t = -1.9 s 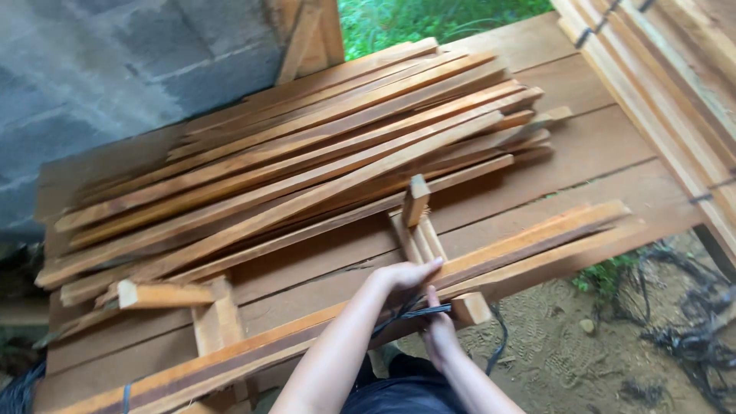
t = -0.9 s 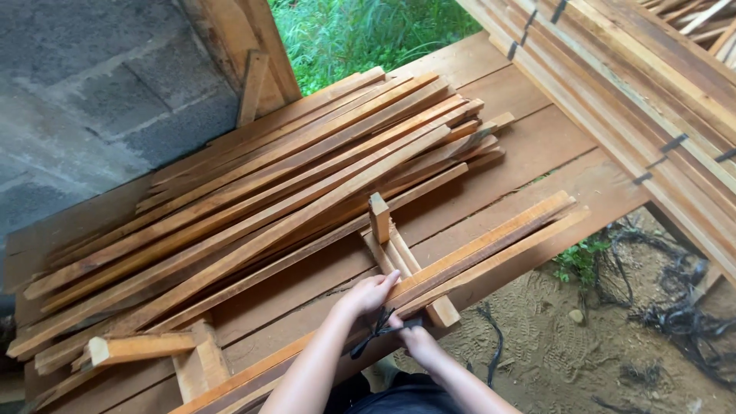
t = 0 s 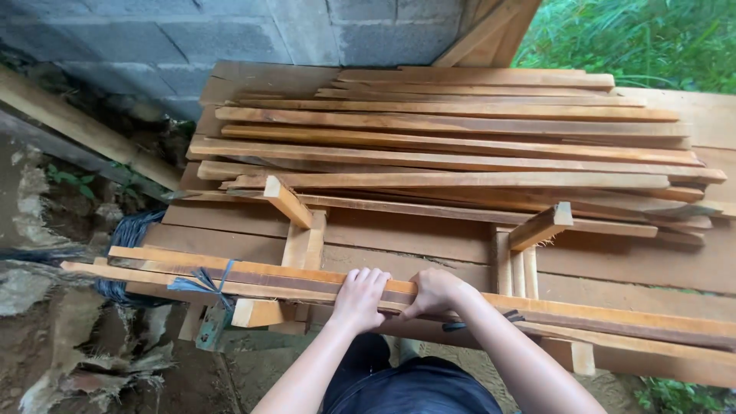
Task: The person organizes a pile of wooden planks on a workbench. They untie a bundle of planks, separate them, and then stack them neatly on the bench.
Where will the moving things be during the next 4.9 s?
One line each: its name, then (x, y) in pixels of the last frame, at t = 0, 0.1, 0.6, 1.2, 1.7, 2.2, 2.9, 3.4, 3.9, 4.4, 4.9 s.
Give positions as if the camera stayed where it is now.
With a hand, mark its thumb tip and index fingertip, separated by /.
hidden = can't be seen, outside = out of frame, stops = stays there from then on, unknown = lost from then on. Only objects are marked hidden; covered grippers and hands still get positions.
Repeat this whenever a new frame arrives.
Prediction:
tied bundle of wooden slats: (391, 299) (387, 297) (375, 299) (371, 293) (325, 284) (300, 280) (345, 286) (374, 300) (375, 307) (365, 281) (371, 287)
left hand: (379, 312)/(387, 277) (376, 314)/(383, 276) (355, 294)/(382, 301) (369, 305)/(393, 297) (196, 294)/(220, 275) (237, 281)/(259, 283) (268, 331)/(283, 328) (364, 296)/(354, 289) (352, 302)/(355, 295) (346, 286)/(358, 293) (352, 299)/(370, 302)
right hand: (404, 322)/(420, 299) (399, 322)/(413, 297) (381, 278)/(389, 296) (381, 272)/(384, 297) (260, 252)/(268, 248) (241, 261)/(261, 258) (297, 252)/(304, 254) (387, 279)/(399, 294) (369, 285)/(377, 312) (363, 265)/(393, 269) (367, 272)/(390, 261)

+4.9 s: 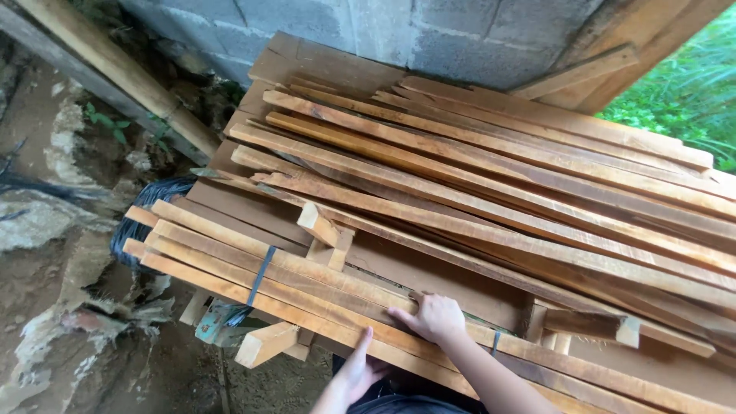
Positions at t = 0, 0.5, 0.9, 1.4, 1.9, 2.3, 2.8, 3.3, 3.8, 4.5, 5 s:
tied bundle of wooden slats: (389, 325) (419, 329) (417, 333) (409, 328) (429, 321) (424, 326) (425, 324) (418, 330) (406, 327) (383, 319) (336, 306)
left hand: (364, 327)/(381, 329) (441, 390)/(441, 310) (439, 376)/(449, 316) (538, 325)/(521, 301) (553, 335)/(525, 315) (552, 342)/(504, 315) (551, 359)/(512, 316) (446, 336)/(441, 299) (424, 331)/(410, 292) (334, 350)/(344, 342) (233, 272)/(231, 288)
right hand: (388, 312)/(413, 300) (452, 345)/(482, 319) (452, 349)/(488, 321) (494, 380)/(477, 382) (515, 361)/(485, 351) (523, 365)/(496, 352) (517, 369)/(495, 360) (477, 394)/(479, 389) (415, 286)/(434, 301) (325, 280)/(329, 261) (256, 272)/(289, 247)

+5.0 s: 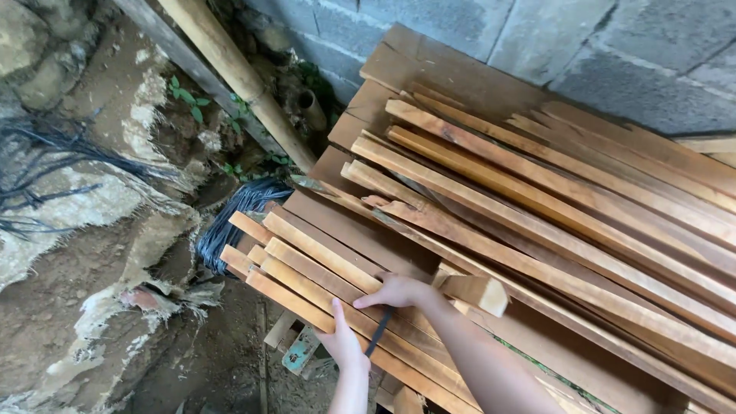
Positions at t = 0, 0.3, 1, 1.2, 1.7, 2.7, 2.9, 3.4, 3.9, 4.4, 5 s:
tied bundle of wooden slats: (449, 370) (442, 354) (469, 383) (504, 404) (490, 406) outside outside outside outside outside outside
left hand: (334, 301)/(319, 310) (336, 301)/(327, 306) (321, 312)/(324, 312) (333, 365)/(335, 368) (452, 407)/(457, 408) (441, 407)/(446, 397) outside/(447, 413) outside outside outside outside
right hand: (357, 305)/(382, 273) (359, 300)/(381, 276) (396, 322)/(402, 292) (495, 375)/(492, 356) (508, 401)/(517, 364) outside outside outside outside outside outside

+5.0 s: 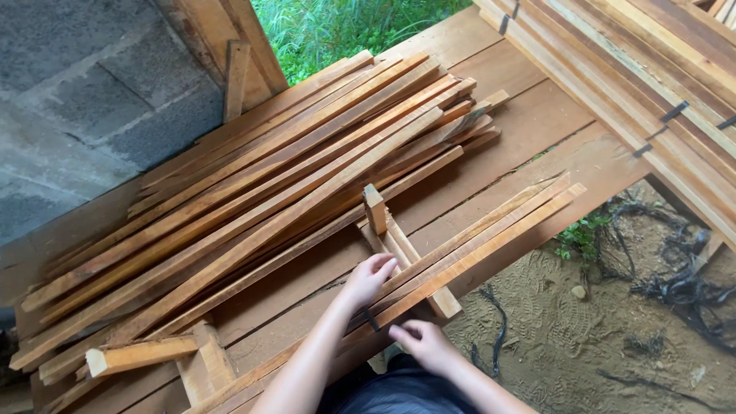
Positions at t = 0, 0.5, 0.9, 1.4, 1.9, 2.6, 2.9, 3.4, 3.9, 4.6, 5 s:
tied bundle of wooden slats: (316, 351) (301, 382) (300, 377) (298, 382) (286, 398) (258, 398) (252, 394) (274, 383) (287, 397) (303, 380) (303, 372)
left hand: (396, 263)/(398, 259) (327, 394)/(305, 343) (322, 383)/(305, 348) (310, 370)/(301, 337) outside/(278, 381) outside outside outside (300, 401)/(317, 391) (291, 385)/(315, 379) (300, 382)/(322, 369)
right hand: (394, 327)/(398, 329) (333, 386)/(339, 338) (344, 375)/(342, 338) (342, 382)/(340, 336) (306, 376)/(309, 347) outside outside/(192, 412) outside/(178, 406) (309, 349)/(330, 342) (309, 353)/(338, 370) (302, 348)/(338, 350)

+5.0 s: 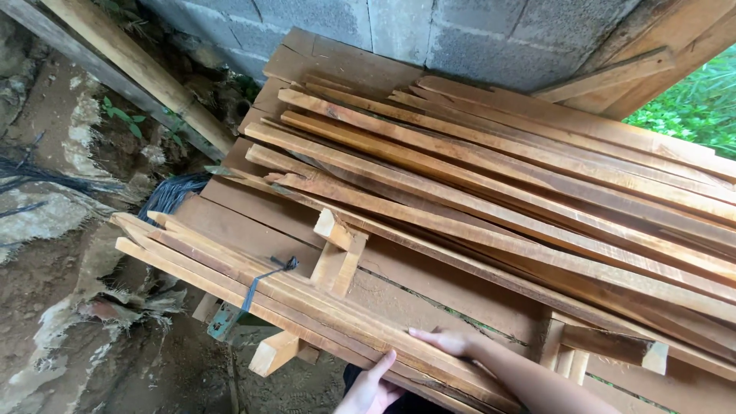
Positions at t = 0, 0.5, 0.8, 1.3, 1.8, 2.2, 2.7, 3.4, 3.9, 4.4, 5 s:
tied bundle of wooden slats: (408, 359) (399, 336) (399, 339) (413, 366) (420, 347) (426, 354) (427, 357) (421, 362) (422, 367) (412, 367) (402, 347)
left hand: (390, 353)/(400, 351) (383, 353)/(389, 345) (387, 354)/(395, 353) (429, 391)/(425, 397) (484, 358)/(469, 325) (489, 352)/(471, 322) (440, 398)/(474, 329) (413, 402)/(441, 320) (393, 385)/(424, 315) (391, 389)/(419, 317) (277, 300)/(260, 257)
right hand: (411, 329)/(419, 349) (410, 332)/(432, 315) (411, 321)/(435, 315) (453, 365)/(452, 355) (527, 409)/(495, 396) (542, 398)/(508, 376) (541, 401)/(515, 377) (444, 411)/(465, 378) (423, 408)/(452, 323) (407, 400)/(436, 321) (328, 304)/(339, 280)

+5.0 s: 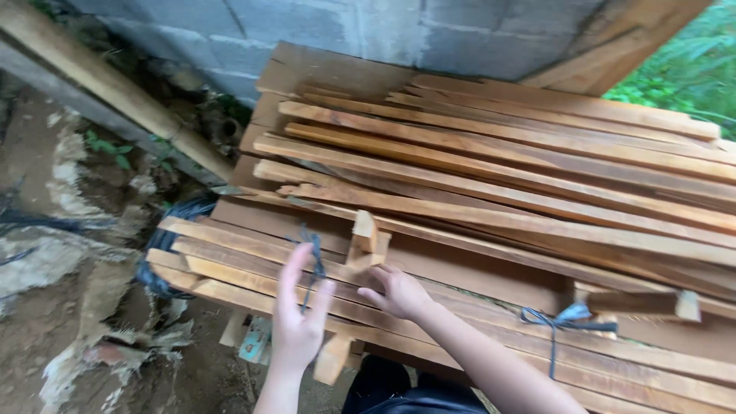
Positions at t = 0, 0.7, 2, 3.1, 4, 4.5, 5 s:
tied bundle of wooden slats: (443, 320) (389, 304) (424, 312) (416, 330) (437, 323) (561, 370) outside
left hand: (329, 284)/(306, 247) (283, 303)/(296, 302) (279, 303)/(301, 307) (364, 335)/(367, 336) (378, 332)/(379, 316) (475, 379)/(475, 322) outside/(661, 364)
right hand: (362, 293)/(367, 270) (301, 264)/(317, 263) (419, 304)/(432, 280) (444, 331)/(452, 304) (470, 330)/(472, 284) (638, 411)/(633, 327) outside

